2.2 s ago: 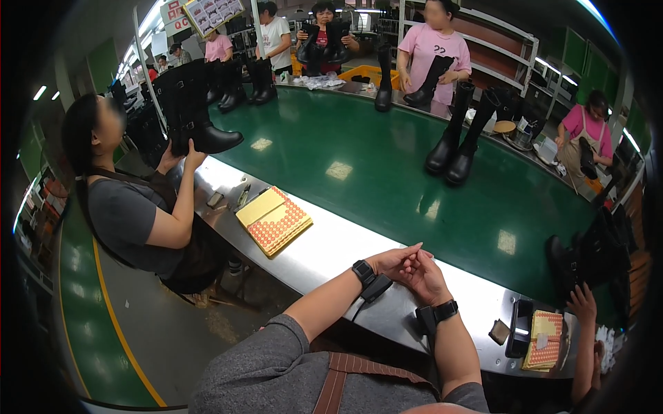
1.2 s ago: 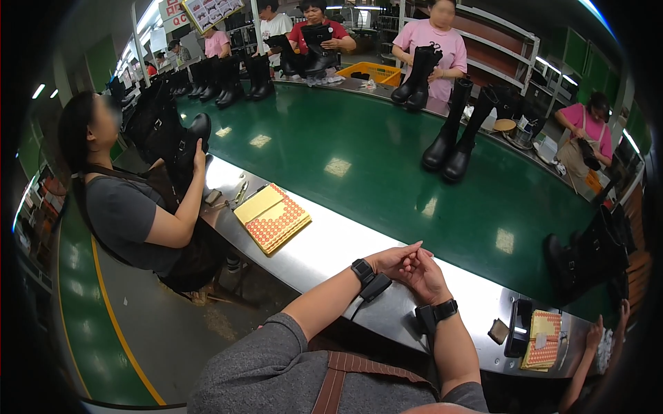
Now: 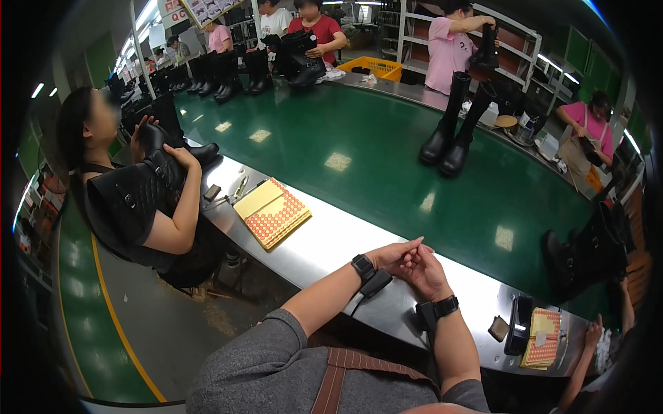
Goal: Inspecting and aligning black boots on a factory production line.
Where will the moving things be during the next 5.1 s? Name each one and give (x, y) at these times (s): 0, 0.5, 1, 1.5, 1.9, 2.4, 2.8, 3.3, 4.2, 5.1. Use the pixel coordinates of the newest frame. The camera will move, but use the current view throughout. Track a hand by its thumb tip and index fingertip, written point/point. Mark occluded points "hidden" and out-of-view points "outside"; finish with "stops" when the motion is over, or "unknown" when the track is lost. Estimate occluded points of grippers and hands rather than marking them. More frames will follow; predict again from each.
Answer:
left hand: (418, 236)/(432, 254) (421, 236)/(434, 253) (427, 236)/(424, 263) (427, 239)/(438, 261) (429, 250)/(438, 262) (432, 251)/(442, 260) (433, 250)/(443, 260) (431, 252)/(441, 261) (431, 252)/(442, 261) (425, 250)/(438, 257)

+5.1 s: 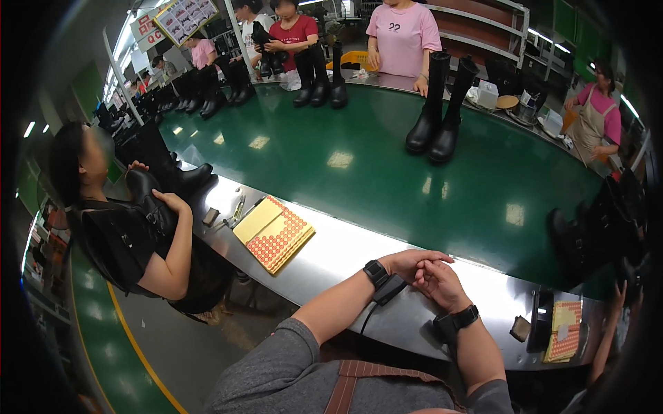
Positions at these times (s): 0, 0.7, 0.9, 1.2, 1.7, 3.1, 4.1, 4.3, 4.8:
pair of black quilted boots: (596, 230) (596, 230) (596, 230) (596, 230) (596, 230) (596, 230) (583, 231) (579, 232) (555, 218)
left hand: (439, 255)/(453, 260) (439, 255)/(453, 261) (440, 254)/(453, 261) (440, 254)/(454, 261) (439, 254)/(453, 261) (421, 235)/(434, 247) (426, 257)/(434, 255) (431, 259)/(439, 257) (436, 259)/(443, 258)
right hand: (429, 260)/(420, 266) (431, 261)/(422, 267) (431, 261)/(422, 266) (431, 261)/(422, 266) (431, 260)/(423, 266) (422, 250)/(413, 255) (598, 228)/(604, 225) (599, 216)/(608, 219) (590, 154)/(601, 165)

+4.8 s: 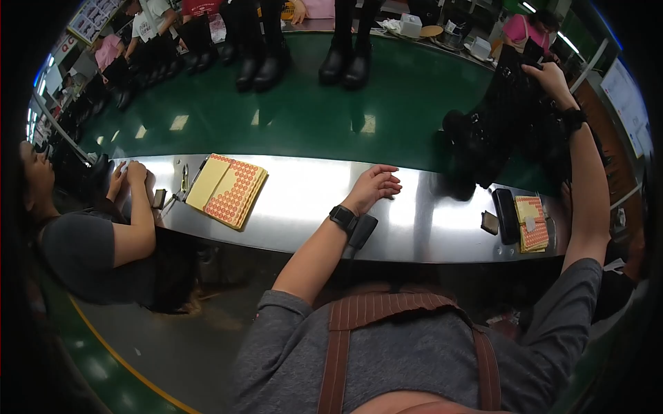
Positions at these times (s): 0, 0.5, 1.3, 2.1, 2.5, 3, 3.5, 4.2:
pair of black quilted boots: (495, 122) (386, 84) (361, 82) stops
black quilted buckle boot: (591, 180) (591, 180) (591, 180) (546, 129) (538, 122) (510, 131) (412, 149) (411, 141)
black quilted buckle boot: hidden hidden hidden (534, 114) (528, 109) (478, 113) (502, 168) (498, 168)
left hand: (389, 173)/(395, 171) (389, 172)/(395, 170) (373, 175)/(382, 172) (373, 170)/(383, 172) (375, 170)/(386, 170) (454, 203)/(442, 147) (420, 213)/(401, 169) (410, 222)/(389, 181)
right hand: (521, 65)/(535, 76) (407, 41)/(428, 41) (544, 124)/(559, 110) (571, 127)/(582, 122) (552, 109)/(557, 101) (554, 91)/(563, 84) (560, 200)/(591, 162) (451, 207)/(464, 198)

